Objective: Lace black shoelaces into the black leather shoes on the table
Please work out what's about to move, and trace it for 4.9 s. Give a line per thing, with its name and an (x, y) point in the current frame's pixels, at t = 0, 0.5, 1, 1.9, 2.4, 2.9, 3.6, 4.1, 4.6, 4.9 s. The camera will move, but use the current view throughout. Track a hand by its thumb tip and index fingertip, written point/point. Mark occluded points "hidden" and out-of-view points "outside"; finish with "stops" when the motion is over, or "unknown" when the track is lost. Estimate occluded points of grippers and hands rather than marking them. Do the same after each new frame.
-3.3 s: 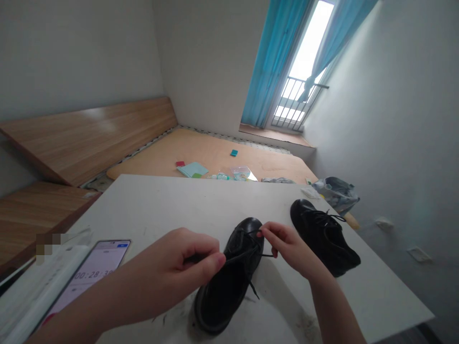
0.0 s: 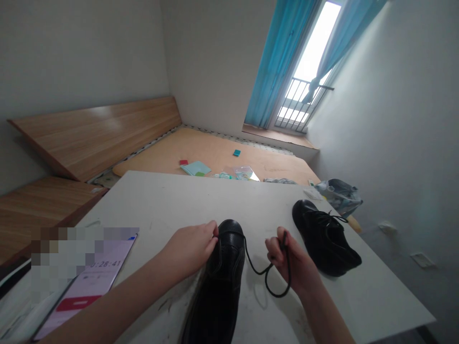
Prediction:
black leather shoe: (219, 284) (220, 285) (219, 285) (218, 291) (220, 292) (222, 294) (231, 291) (233, 290) (217, 297) (217, 295)
black shoelace: (271, 270) (249, 247) (221, 227) (275, 256) stops
black insole: hidden hidden hidden hidden hidden hidden (299, 274) (300, 240) (231, 275) (231, 275)
left hand: (215, 237)/(213, 241) (217, 229)/(215, 235) (212, 225)/(209, 228) (227, 246)/(226, 252) (224, 242)/(225, 246) (226, 242)/(225, 249) (229, 259)/(239, 250) (225, 275)/(237, 258) (215, 261)/(213, 265) (216, 267)/(220, 264)
right hand: (284, 231)/(282, 245) (239, 248)/(233, 224) (222, 234)/(221, 236) (236, 305)/(230, 306) (221, 294)/(213, 273) unknown

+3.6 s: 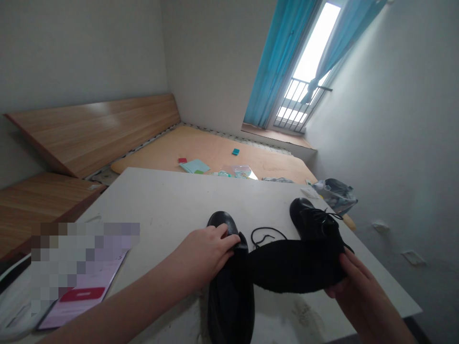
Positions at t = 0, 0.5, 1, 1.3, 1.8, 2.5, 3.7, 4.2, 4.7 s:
black leather shoe: (231, 282) (232, 280) (218, 285) (218, 283) (217, 284) (216, 288) (222, 289) (201, 232) (153, 180)
black leather shoe: (317, 225) (317, 225) (317, 225) (317, 225) (317, 225) (317, 225) (317, 225) (317, 225) (324, 234)
black shoelace: (268, 235) (268, 235) (268, 235) (268, 235) (265, 246) (305, 255) (228, 250) (197, 215) (159, 164)
black insole: (296, 266) (297, 233) (231, 265) (232, 265) (234, 272) (234, 275) (237, 279) (206, 212) (153, 162)
left hand: (229, 252)/(238, 243) (225, 267)/(237, 251) (215, 253)/(214, 257) (217, 259)/(220, 256) (222, 261)/(223, 254) (222, 261)/(223, 254) (207, 257)/(215, 258) (180, 215)/(179, 216) (152, 170)/(145, 173)
right hand: (336, 255)/(328, 248) (313, 237)/(306, 230) (231, 302)/(227, 276) (223, 306)/(220, 283) (265, 263)/(270, 227) (300, 226)/(285, 233) (226, 263)/(214, 257) (325, 241)/(313, 232) (343, 250)/(342, 243)

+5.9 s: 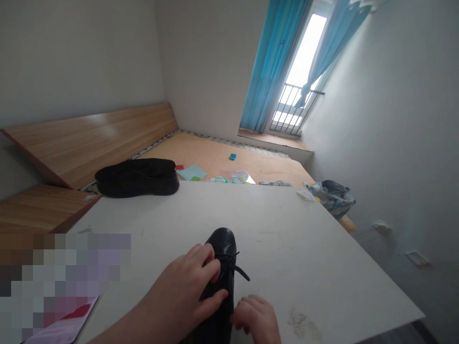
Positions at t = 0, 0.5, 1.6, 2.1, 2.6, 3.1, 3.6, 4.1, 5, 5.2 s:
black leather shoe: (219, 282) (216, 290) (208, 283) (212, 296) (223, 295) (218, 296) (227, 298) (230, 290) (216, 296) (217, 297)
black shoelace: (229, 265) (233, 264) (237, 274) (230, 280) (233, 260) (227, 272) (244, 279) (242, 268) (227, 260) (233, 258)
left hand: (216, 291)/(213, 290) (222, 291)/(214, 295) outside (217, 279)/(223, 275) (213, 281)/(219, 289) (187, 272)/(198, 281) (231, 285)/(234, 275) (223, 290)/(225, 269) (222, 248)/(212, 268) (223, 271)/(206, 290)
right hand: (238, 319)/(233, 306) (231, 257)/(231, 267) (246, 288)/(243, 277) (234, 297)/(227, 272) (245, 280)/(232, 276) (280, 268)/(285, 294) (245, 281)/(234, 267) (246, 273)/(236, 269) (229, 270)/(225, 270) (245, 251)/(241, 258)

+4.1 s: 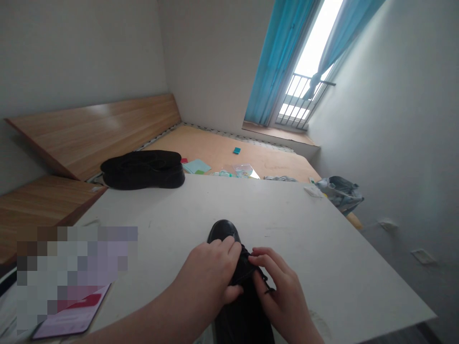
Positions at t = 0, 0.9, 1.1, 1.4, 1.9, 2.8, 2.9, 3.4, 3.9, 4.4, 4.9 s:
black leather shoe: (242, 287) (233, 296) (233, 297) (229, 273) (234, 280) (233, 292) (234, 292) (234, 294) (233, 301) (229, 301) (229, 301)
black shoelace: (255, 266) (241, 257) (248, 256) (254, 265) (234, 264) (242, 258) (243, 256) (242, 255) (251, 252) (241, 252) (251, 294)
left hand: (235, 287)/(236, 265) (238, 246)/(227, 266) (240, 270)/(222, 289) outside (230, 260)/(228, 271) (231, 251)/(230, 257) (231, 252)/(230, 258) (229, 251)/(229, 256) (240, 236)/(221, 254) (215, 222)/(222, 225) outside
right hand: (259, 271)/(248, 265) (241, 266)/(237, 266) (259, 248)/(254, 255) (296, 244)/(293, 264) outside (251, 241)/(258, 262) (248, 253)/(250, 259) (268, 240)/(265, 260) (268, 240)/(267, 257) (275, 260)/(282, 277) unknown

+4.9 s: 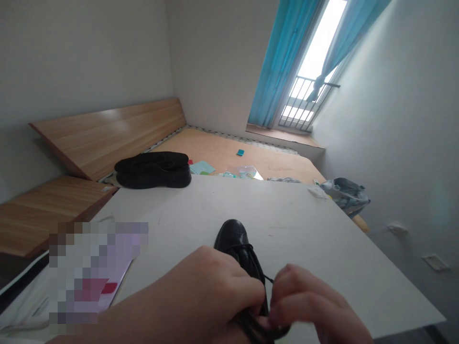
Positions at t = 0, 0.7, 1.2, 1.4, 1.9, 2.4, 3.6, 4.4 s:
black leather shoe: (238, 256) (241, 285) (240, 288) (239, 286) (241, 289) stops
black shoelace: (257, 277) (247, 247) (269, 228) (253, 252) (273, 235) (260, 236) (241, 222) (241, 253)
left hand: (268, 326)/(255, 343) (238, 273)/(237, 252) (252, 252)/(245, 277) (227, 252)/(222, 258) (220, 220)/(217, 229) (249, 231)/(253, 250) (241, 222)/(243, 242) (239, 259)/(247, 264)

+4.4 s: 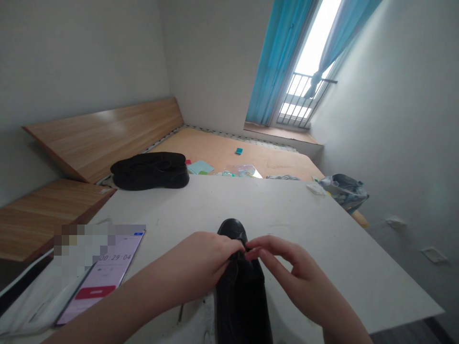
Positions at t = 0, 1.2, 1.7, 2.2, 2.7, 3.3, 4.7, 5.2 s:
black leather shoe: (241, 289) (239, 281) (240, 282) (243, 287) (228, 288) (235, 298) (236, 295) (247, 272)
black shoelace: (240, 253) hidden hidden hidden hidden (264, 249) (245, 273) (250, 257)
black insole: hidden hidden hidden (312, 258) (250, 276) (253, 279) (253, 278) (252, 248)
left hand: (238, 259)/(246, 264) (235, 262)/(223, 270) (235, 260)/(221, 269) (232, 293)/(227, 272) (235, 229)/(236, 234) (246, 274)/(255, 273) (230, 279)/(237, 282) (222, 246)/(231, 250)
right hand: (260, 254)/(248, 257) (232, 292)/(221, 270) (249, 297)/(240, 301) (335, 261)/(337, 254) (245, 305)/(238, 298) (277, 261)/(265, 259) (246, 331)/(268, 283) (262, 289)/(274, 261)

